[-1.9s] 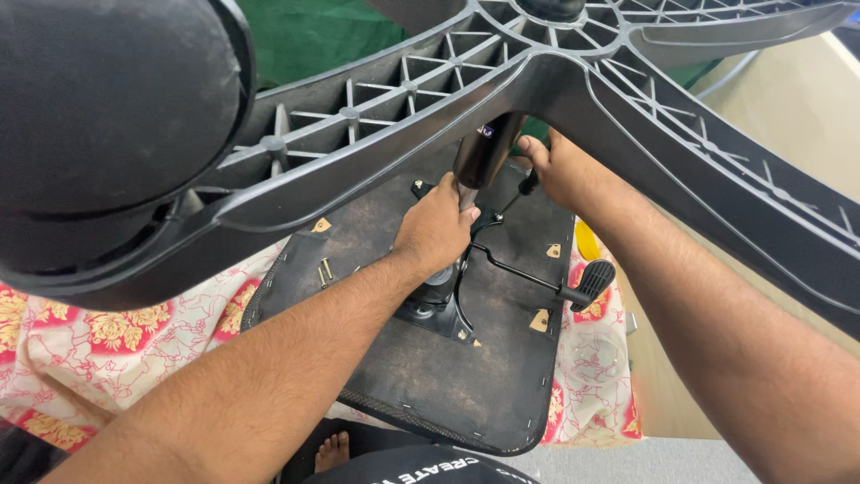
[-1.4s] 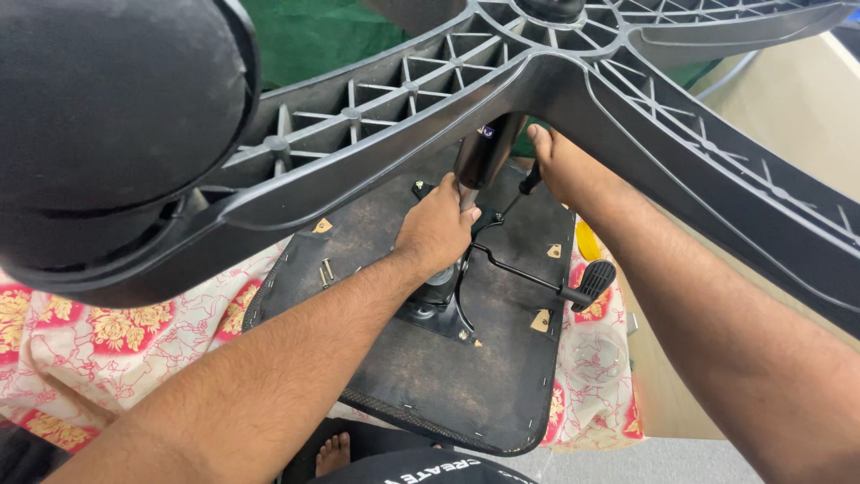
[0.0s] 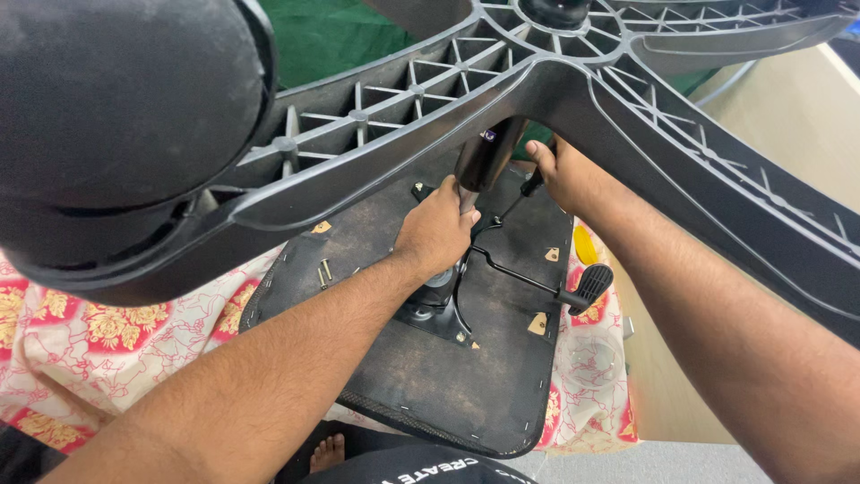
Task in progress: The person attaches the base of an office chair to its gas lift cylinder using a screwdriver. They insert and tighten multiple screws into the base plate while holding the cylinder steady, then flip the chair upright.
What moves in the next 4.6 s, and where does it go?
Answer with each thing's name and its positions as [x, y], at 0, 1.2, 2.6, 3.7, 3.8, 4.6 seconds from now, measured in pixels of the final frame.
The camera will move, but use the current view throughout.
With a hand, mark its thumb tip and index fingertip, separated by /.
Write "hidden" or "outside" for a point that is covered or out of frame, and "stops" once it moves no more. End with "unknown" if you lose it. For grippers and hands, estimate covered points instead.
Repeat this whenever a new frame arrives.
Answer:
right hand: [528, 147]/[548, 140] [514, 151]/[528, 144] [509, 151]/[505, 151] [517, 180]/[521, 141] [516, 173]/[522, 156] [533, 179]/[544, 168]

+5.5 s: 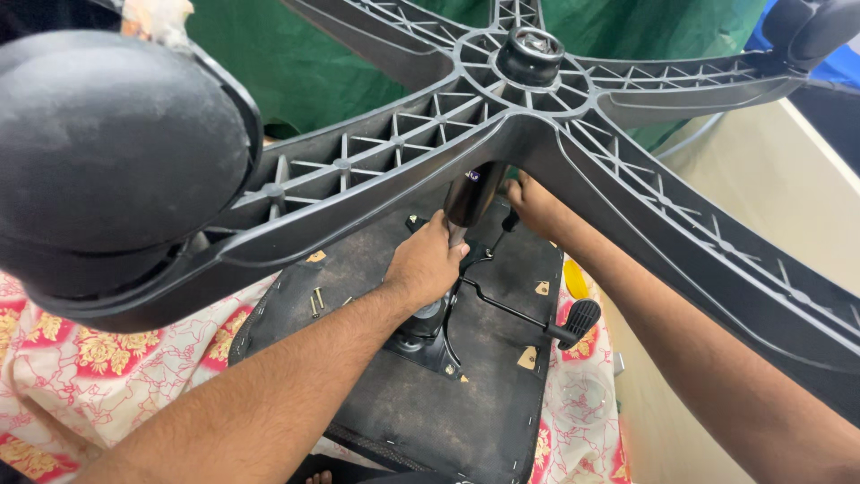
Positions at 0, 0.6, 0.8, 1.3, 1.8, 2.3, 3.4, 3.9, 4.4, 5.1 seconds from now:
black five-legged wheeled chair base with gas lift: [524, 101] [512, 100] [510, 91] [510, 87] [518, 90] [515, 77] [527, 91] [550, 53] [526, 90] [493, 84]
left hand: [464, 246]/[448, 229] [462, 248]/[446, 230] [460, 246]/[443, 225] [461, 245]/[444, 222] [461, 248]/[444, 226] [456, 246]/[441, 221] [588, 156]/[600, 205] [567, 135]/[581, 198] [588, 155]/[587, 207] [469, 225]/[433, 196]
right hand: [509, 184]/[514, 184] [514, 190]/[526, 170] [542, 218]/[540, 194] [507, 204]/[523, 178] [499, 186]/[519, 185] [507, 188]/[537, 193] [521, 181]/[518, 192] [514, 194]/[510, 199] [519, 204]/[509, 202] [512, 202]/[536, 206]

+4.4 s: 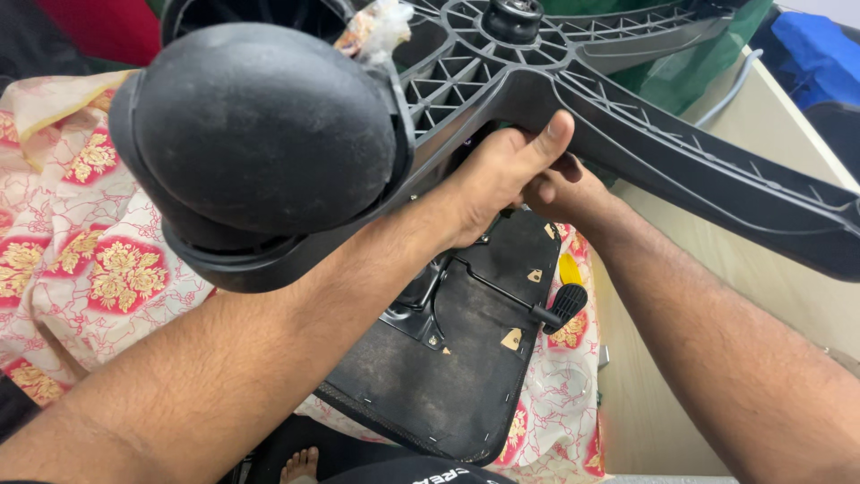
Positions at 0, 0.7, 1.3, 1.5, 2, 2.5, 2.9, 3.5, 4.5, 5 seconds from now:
black five-legged wheeled chair base with gas lift: [508, 56] [484, 63] [489, 61] [486, 64] [486, 58] [486, 55] [485, 56] [476, 57] [487, 53] [492, 52]
left hand: [563, 116]/[568, 175] [460, 198]/[427, 171] [453, 199]/[431, 180] stops
right hand: [512, 185]/[504, 183] [505, 181]/[529, 186] [503, 182]/[523, 175] [504, 165]/[537, 172] [507, 187]/[536, 161] [498, 183]/[513, 160] [503, 171]/[523, 167] [519, 186]/[517, 162] [496, 157]/[512, 163] [486, 180]/[493, 176]

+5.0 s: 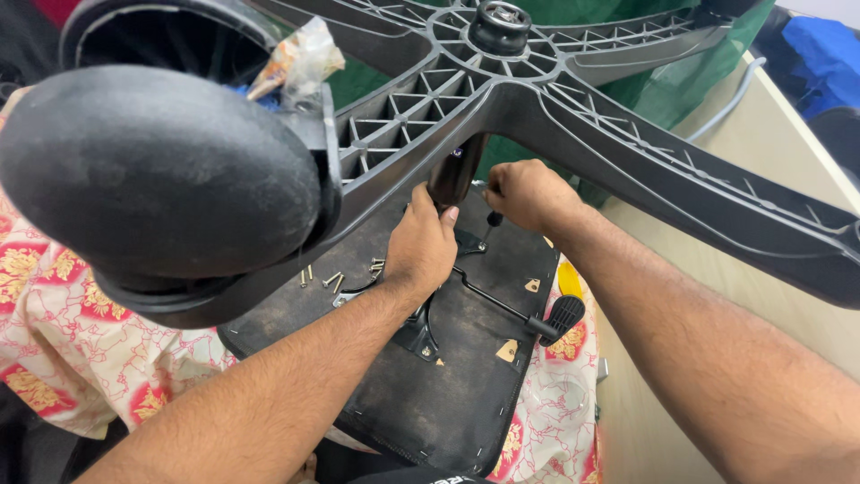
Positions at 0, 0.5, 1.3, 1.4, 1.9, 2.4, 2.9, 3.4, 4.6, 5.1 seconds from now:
black-handled screwdriver: [494, 218] [492, 227] [524, 221] [525, 220] [514, 226] [502, 233] [489, 241] [438, 283] [484, 185] [414, 170]
black five-legged wheeled chair base with gas lift: [496, 71] [496, 80] [496, 76] [496, 76] [501, 70] [465, 74] [445, 69] stops
left hand: [453, 213]/[430, 194] [452, 219]/[424, 191] [484, 183]/[474, 206] [470, 171]/[471, 206] [504, 226]/[436, 144] [505, 243]/[490, 139] [382, 253]/[386, 223] [354, 290]/[353, 260] [342, 318]/[346, 277] [340, 317]/[345, 277]
right hand: [488, 197]/[496, 193] [485, 198]/[500, 201] [508, 225]/[525, 220] [506, 225]/[523, 221] [512, 225]/[531, 216] [480, 225]/[488, 175] [495, 242]/[510, 229] [453, 287]/[460, 259] [471, 185]/[478, 139] [427, 161]/[437, 139]

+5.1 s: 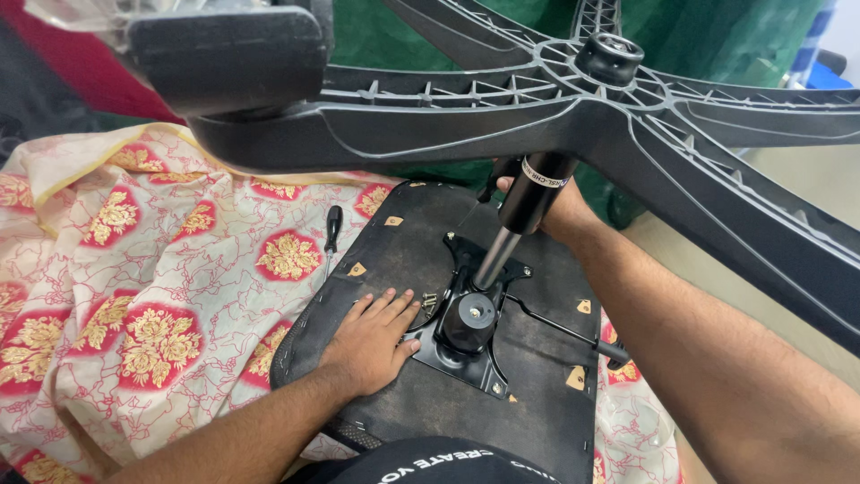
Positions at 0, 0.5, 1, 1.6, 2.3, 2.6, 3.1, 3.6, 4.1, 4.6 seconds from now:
right hand: [501, 185]/[506, 163] [485, 182]/[488, 168] [474, 186]/[478, 173] [478, 166]/[476, 159] [473, 172]/[478, 171] [479, 180]/[476, 166] [483, 153]/[471, 180] [489, 157]/[484, 156] [489, 146]/[477, 149] [488, 149]/[478, 149]

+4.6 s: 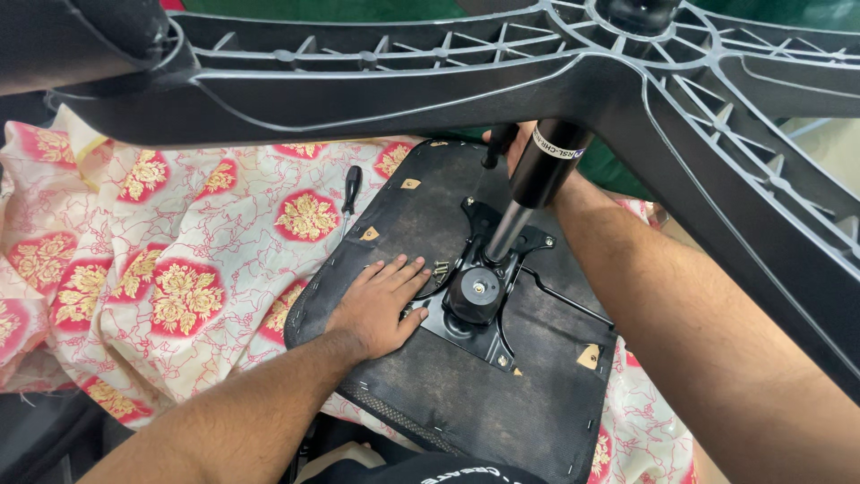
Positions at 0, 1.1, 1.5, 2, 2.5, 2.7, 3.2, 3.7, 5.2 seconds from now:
right hand: [503, 107]/[493, 107] [503, 85]/[489, 88] [495, 102]/[485, 102] [491, 92]/[481, 92] [488, 102]/[479, 98] [485, 108]/[475, 102] [492, 106]/[478, 105] [489, 110]/[478, 110] [486, 101]/[483, 102]

